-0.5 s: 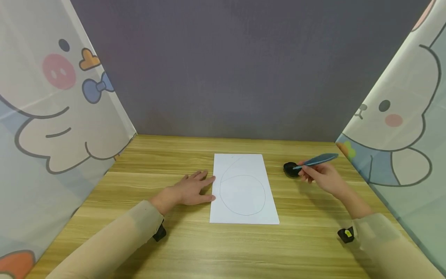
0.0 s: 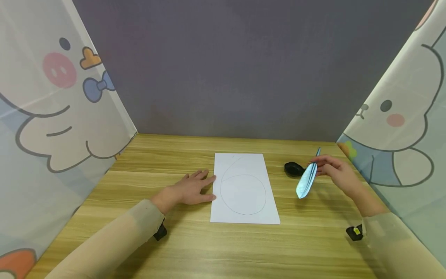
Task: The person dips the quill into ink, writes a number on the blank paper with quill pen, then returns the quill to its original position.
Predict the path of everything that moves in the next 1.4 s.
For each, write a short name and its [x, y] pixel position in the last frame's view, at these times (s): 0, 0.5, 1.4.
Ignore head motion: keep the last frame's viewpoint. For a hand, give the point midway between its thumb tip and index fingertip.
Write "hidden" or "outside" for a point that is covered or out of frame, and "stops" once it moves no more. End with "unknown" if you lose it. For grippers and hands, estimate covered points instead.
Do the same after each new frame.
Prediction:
blue feather quill pen: [309, 175] [318, 184] hidden

